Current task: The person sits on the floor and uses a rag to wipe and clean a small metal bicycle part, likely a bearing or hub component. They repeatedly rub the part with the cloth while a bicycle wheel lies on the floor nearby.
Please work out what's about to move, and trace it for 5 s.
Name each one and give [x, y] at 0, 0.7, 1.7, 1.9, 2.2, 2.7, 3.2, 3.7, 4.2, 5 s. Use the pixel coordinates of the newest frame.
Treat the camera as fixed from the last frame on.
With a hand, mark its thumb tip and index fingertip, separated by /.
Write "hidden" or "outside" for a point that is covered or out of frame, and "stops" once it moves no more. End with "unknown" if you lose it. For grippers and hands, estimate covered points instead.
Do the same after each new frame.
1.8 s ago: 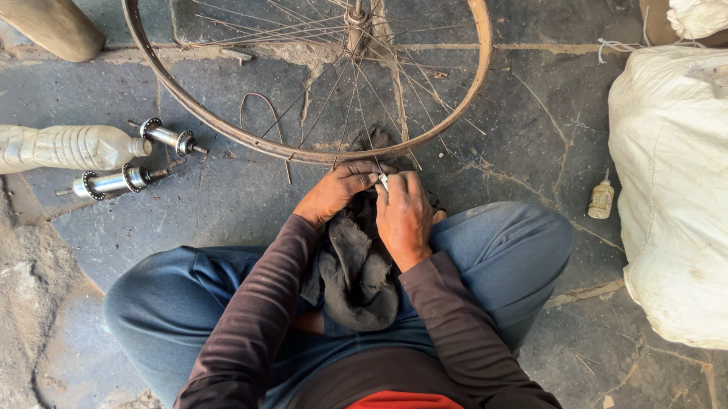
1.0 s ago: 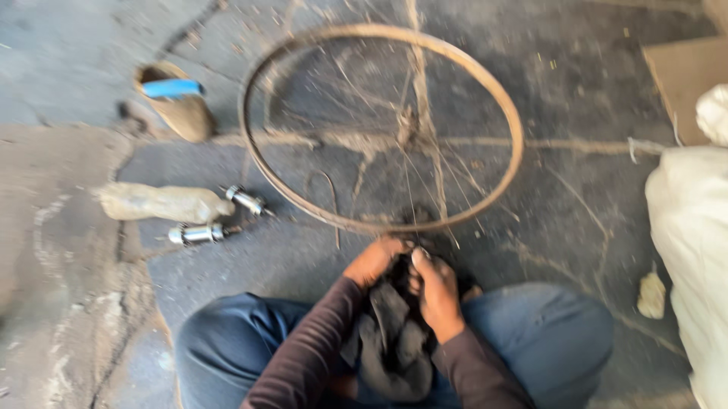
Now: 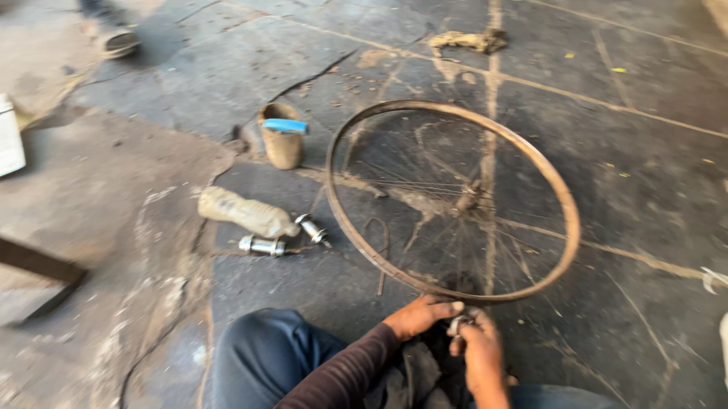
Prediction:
small silver ring-shaped spoke wrench: [458, 325] [454, 334] [457, 331] [450, 330] [450, 329] [444, 331] [449, 337] [453, 335] [419, 358] [451, 336]
left hand: [458, 306]/[463, 308] [454, 305]/[455, 310] [438, 294]/[446, 304] [438, 294]/[450, 311] [438, 295]/[449, 311] [440, 295]/[454, 315] [450, 319]/[452, 324] [453, 322]/[451, 328] [449, 312]/[454, 314] [440, 299]/[454, 312]
right hand: [461, 324]/[458, 313] [461, 330]/[461, 324] [458, 334]/[461, 330] [451, 334]/[454, 326] [455, 331]/[454, 325] [449, 338]/[445, 338] [451, 340]/[450, 337] [474, 336]/[438, 343] [430, 344]/[440, 352] [454, 332]/[452, 321]

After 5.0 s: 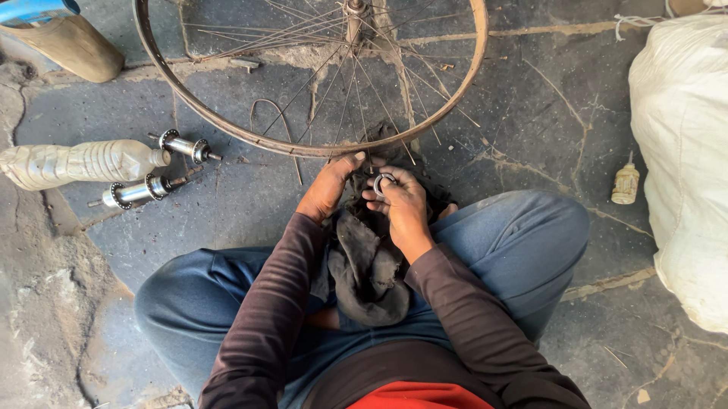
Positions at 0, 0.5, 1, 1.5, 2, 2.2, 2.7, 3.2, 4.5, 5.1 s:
left hand: [360, 155]/[379, 161] [355, 155]/[371, 159] [360, 165]/[370, 167] [368, 172]/[381, 166] [373, 174]/[376, 174] [374, 175]/[374, 180] [369, 169]/[371, 166] [369, 163]/[374, 170] [371, 172]/[376, 171] [374, 173]/[379, 173]
right hand: [385, 180]/[382, 171] [376, 176]/[379, 167] [377, 183]/[371, 181] [380, 187]/[375, 187] [392, 182]/[379, 187] [401, 177]/[362, 197] [366, 184]/[378, 189] [383, 176]/[372, 187] [367, 189]/[386, 188] [382, 185]/[379, 191]

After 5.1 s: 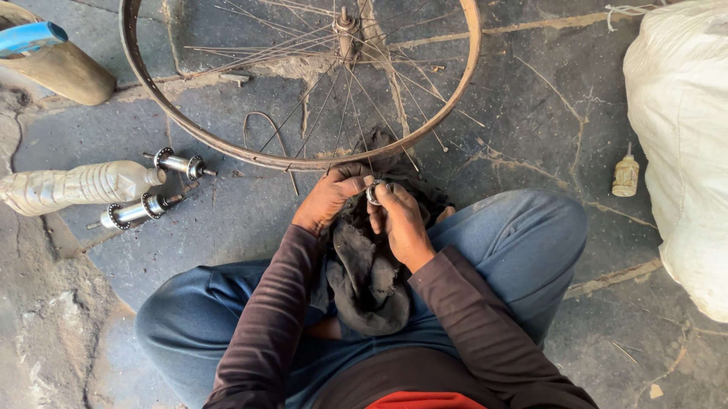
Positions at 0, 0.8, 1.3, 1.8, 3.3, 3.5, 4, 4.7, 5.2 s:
rusty spoked bicycle wheel: [346, 39] [345, 36] [342, 31] [338, 34] [330, 39] [331, 41] [333, 42] [312, 55] [310, 58]
small silver ring-shaped spoke wrench: [375, 193] [378, 188] [368, 207] [379, 189] [366, 208] [360, 216] [358, 215] [437, 156] [404, 157]
left hand: [369, 180]/[375, 179] [370, 179]/[378, 177] [361, 160]/[377, 162] [342, 150]/[374, 163] [286, 163]/[297, 170] [271, 161]/[279, 173] [265, 160]/[280, 174] [209, 163]/[229, 162] [216, 161]/[234, 161]
right hand: [377, 192]/[375, 199] [396, 172]/[370, 200] [354, 197]/[366, 198] [386, 186]/[377, 186] [354, 215]/[349, 211] [347, 226]/[350, 218] [346, 224]/[353, 215] [442, 141]/[432, 144] [413, 131]/[403, 135]

